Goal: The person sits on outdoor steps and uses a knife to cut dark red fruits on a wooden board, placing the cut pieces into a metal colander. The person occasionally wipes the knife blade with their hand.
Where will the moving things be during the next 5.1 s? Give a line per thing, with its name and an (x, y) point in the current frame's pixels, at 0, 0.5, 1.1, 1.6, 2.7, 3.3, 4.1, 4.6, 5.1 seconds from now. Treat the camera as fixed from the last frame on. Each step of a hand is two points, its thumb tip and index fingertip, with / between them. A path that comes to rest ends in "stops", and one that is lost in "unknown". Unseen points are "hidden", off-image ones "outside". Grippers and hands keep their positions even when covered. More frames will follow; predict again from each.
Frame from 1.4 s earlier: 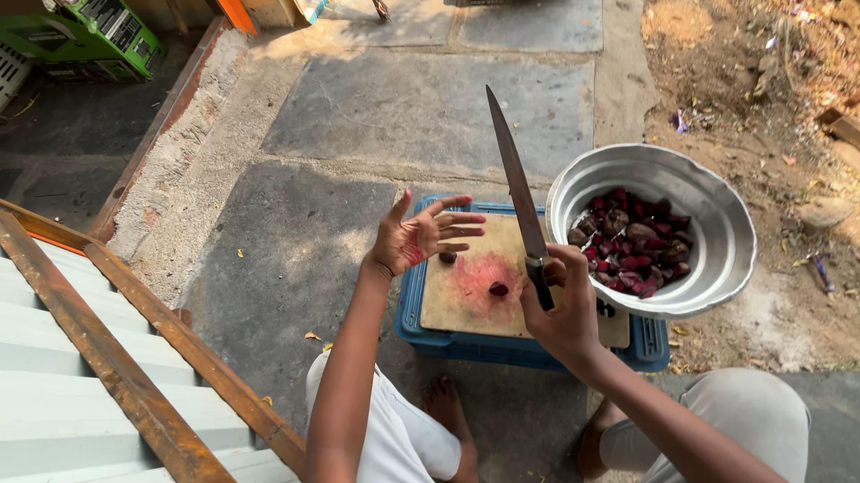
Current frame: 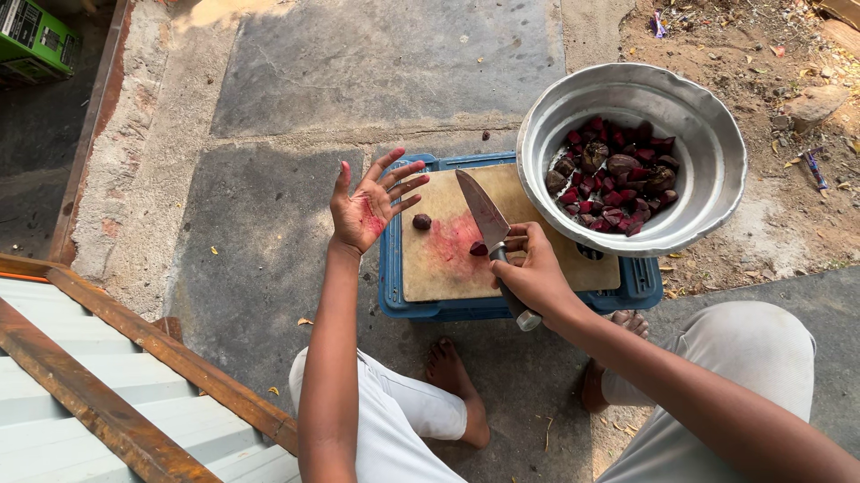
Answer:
kitchen knife with black handle: (494, 244) (494, 246) (492, 248) (489, 249) (500, 246) (523, 248) (537, 262) stops
left hand: (340, 164)/(402, 148) (364, 165)/(417, 158) unknown
right hand: (494, 264)/(506, 233) (495, 265)/(507, 233) (493, 267)/(504, 235) (490, 270)/(501, 235) (497, 264)/(509, 233) (530, 268)/(531, 236) (567, 291)/(556, 265) (563, 291)/(553, 264) (559, 293)/(552, 266)

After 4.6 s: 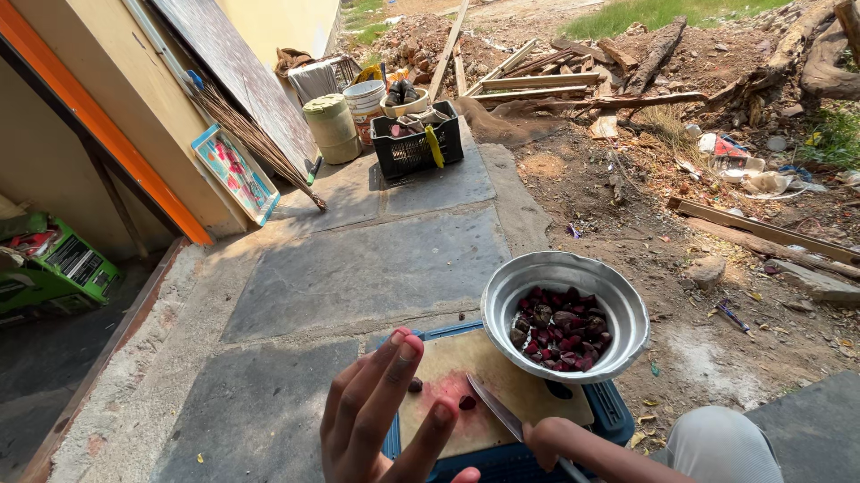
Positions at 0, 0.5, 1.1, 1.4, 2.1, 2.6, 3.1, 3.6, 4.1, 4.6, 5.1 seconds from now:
kitchen knife with black handle: (517, 429) (521, 436) (516, 433) (515, 433) (516, 439) (518, 412) (486, 407) (478, 410) (501, 436) (505, 407) (491, 339)
cut dark red beet piece: (466, 402) (466, 402) (466, 402) (466, 402) (469, 415) (470, 422) (471, 413) (465, 412) (465, 409) (471, 413) (462, 378)
left hand: (472, 471)/(449, 392) (485, 465)/(480, 399) (510, 470)/(507, 409) (517, 475)/(514, 409) (479, 382)/(480, 337) (463, 432)/(461, 409) (475, 417)/(471, 407) (472, 414)/(470, 410) (468, 418)/(465, 412) (477, 421)/(470, 395) (466, 383)/(460, 374)
right hand: (547, 460)/(533, 434) (544, 464)/(533, 436) (542, 467)/(533, 435) (542, 467)/(531, 435) (535, 469)/(531, 445) (522, 429)/(528, 417) (493, 423)/(501, 422) (491, 435)/(495, 425) (513, 455)/(518, 455) (507, 421)/(511, 425) (495, 364)/(497, 369)

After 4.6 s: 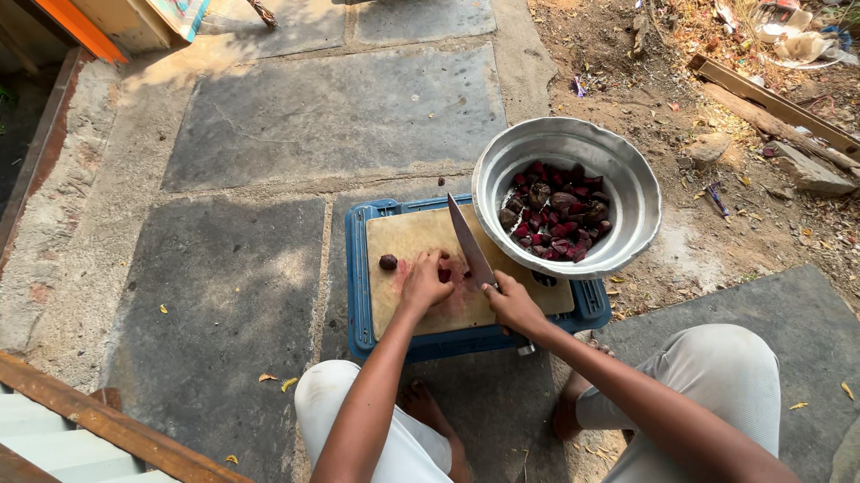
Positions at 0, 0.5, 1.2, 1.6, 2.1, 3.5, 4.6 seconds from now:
kitchen knife with black handle: (482, 272) (485, 205) (500, 198) (446, 260) (443, 261) (481, 277) (477, 308)
cut dark red beet piece: (445, 274) (438, 239) hidden hidden hidden hidden hidden
small round dark beet: (388, 263) (388, 263) (392, 259) (427, 268) (429, 267) (438, 273) (442, 258)
left hand: (450, 282)/(446, 257) (442, 246)/(437, 236) (388, 260)/(388, 251) (434, 272)/(433, 265) (437, 270)/(432, 266) (440, 278)/(441, 268) (438, 266)/(434, 262)
right hand: (483, 286)/(486, 289) (487, 232)/(488, 238) (493, 221)/(496, 229) (450, 271)/(456, 274) (448, 280)/(451, 277) (484, 286)/(487, 293) (480, 323)/(484, 322)

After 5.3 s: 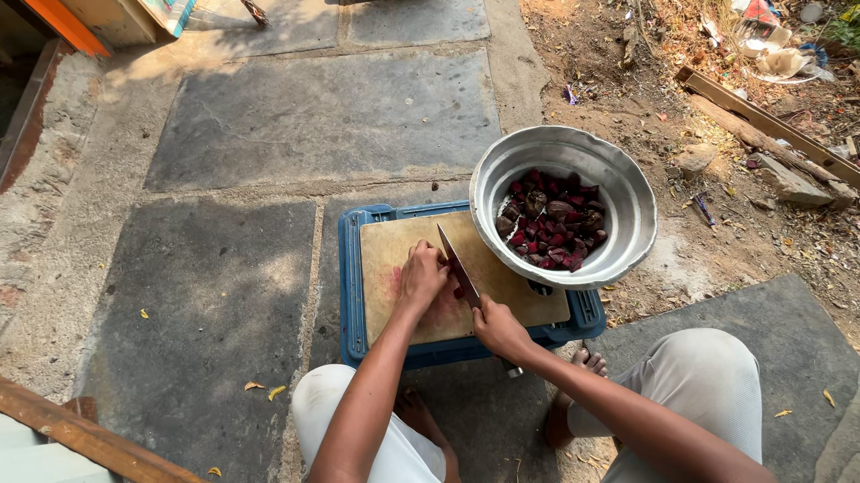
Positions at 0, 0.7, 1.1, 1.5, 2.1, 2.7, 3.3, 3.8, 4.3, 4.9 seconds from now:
kitchen knife with black handle: (472, 295) (467, 288) (488, 311) (490, 308) (485, 307) (483, 253) (445, 215) (497, 203) (529, 224) (554, 212)
small round dark beet: (445, 264) (444, 267) (439, 263) (445, 262) (449, 264) (457, 258) (438, 270) (425, 278) (427, 254) (427, 228)
left hand: (446, 270)/(440, 263) (443, 271)/(439, 263) (439, 264)/(432, 261) (438, 260)/(442, 255) (452, 274)/(447, 260) (462, 301)/(454, 249) (456, 238)/(438, 243) (425, 289)/(437, 266) (429, 267)/(437, 247) (438, 243)/(431, 230)
right hand: (473, 308)/(480, 314) (471, 303)/(478, 302) (492, 323)/(495, 327) (494, 317)/(494, 326) (487, 315)/(491, 322) (481, 266)/(482, 274) (452, 248)/(448, 253) (497, 224)/(496, 233) (530, 241)/(526, 241) (552, 225)/(546, 240)

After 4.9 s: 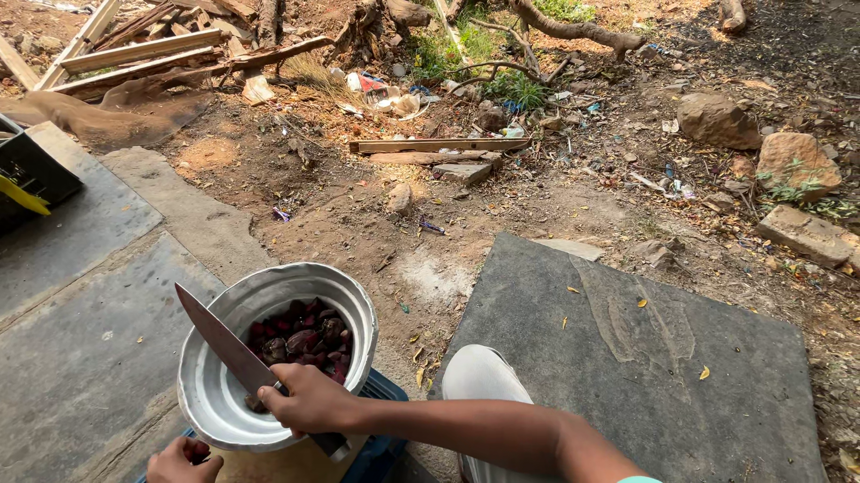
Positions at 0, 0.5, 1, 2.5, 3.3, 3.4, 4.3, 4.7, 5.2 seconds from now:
kitchen knife with black handle: (255, 376) (261, 369) (225, 383) (222, 368) (221, 359) (222, 358) (253, 354) (259, 344) (200, 444)
small round dark beet: (196, 451) (160, 454) hidden hidden hidden hidden hidden hidden hidden
rough brownish beet chunk: hidden hidden hidden hidden hidden hidden hidden (193, 404) outside
left hand: (220, 453)/(204, 447) (189, 429)/(168, 434) (253, 380)/(236, 368) (256, 394)/(251, 392) (265, 378)/(264, 379) (265, 377)/(265, 378) (251, 373)/(243, 366) (210, 407)/(183, 389) outside
right hand: (259, 392)/(271, 402) (264, 385)/(276, 395) (231, 401)/(241, 411) (219, 382)/(228, 390) (225, 383)/(233, 381) (227, 382)/(237, 381) (246, 365)/(247, 377) (251, 356)/(254, 358) (198, 468)/(207, 468)

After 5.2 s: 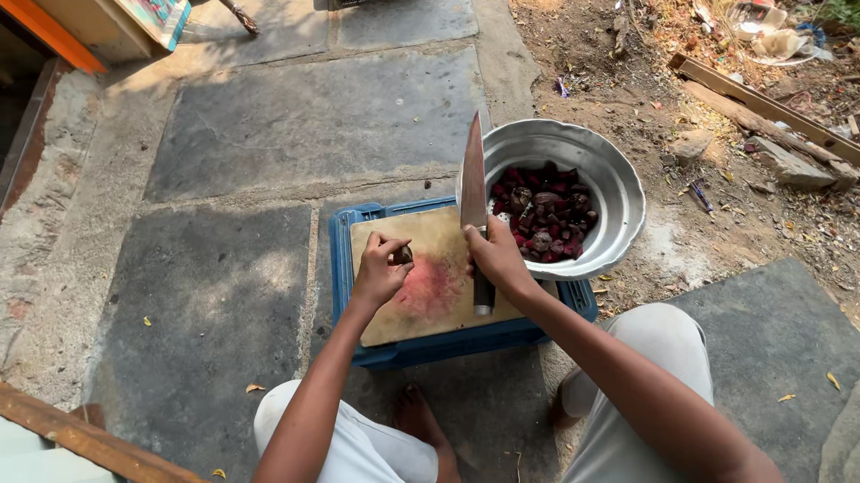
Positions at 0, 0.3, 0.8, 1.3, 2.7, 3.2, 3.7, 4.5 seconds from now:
kitchen knife with black handle: (476, 215) (423, 260) (416, 265) (413, 262) (419, 277) (436, 310) (443, 309) (467, 258)
rough brownish beet chunk: (402, 254) (395, 271) (405, 272) (404, 271) (401, 269) (401, 287) (385, 282) (395, 285)
left hand: (413, 264)/(411, 238) (401, 278)/(389, 268) (409, 273)/(401, 264) (404, 274)/(402, 266) (403, 270)/(397, 269) (409, 295)/(403, 288) (383, 288)/(377, 269) (390, 291)/(397, 268)
right hand: (466, 228)/(467, 234) (424, 272)/(433, 279) (415, 277)/(422, 280) (416, 275)/(421, 275) (422, 293)/(429, 293) (439, 325)/(441, 330) (440, 316)/(446, 325) (456, 287)/(462, 262)

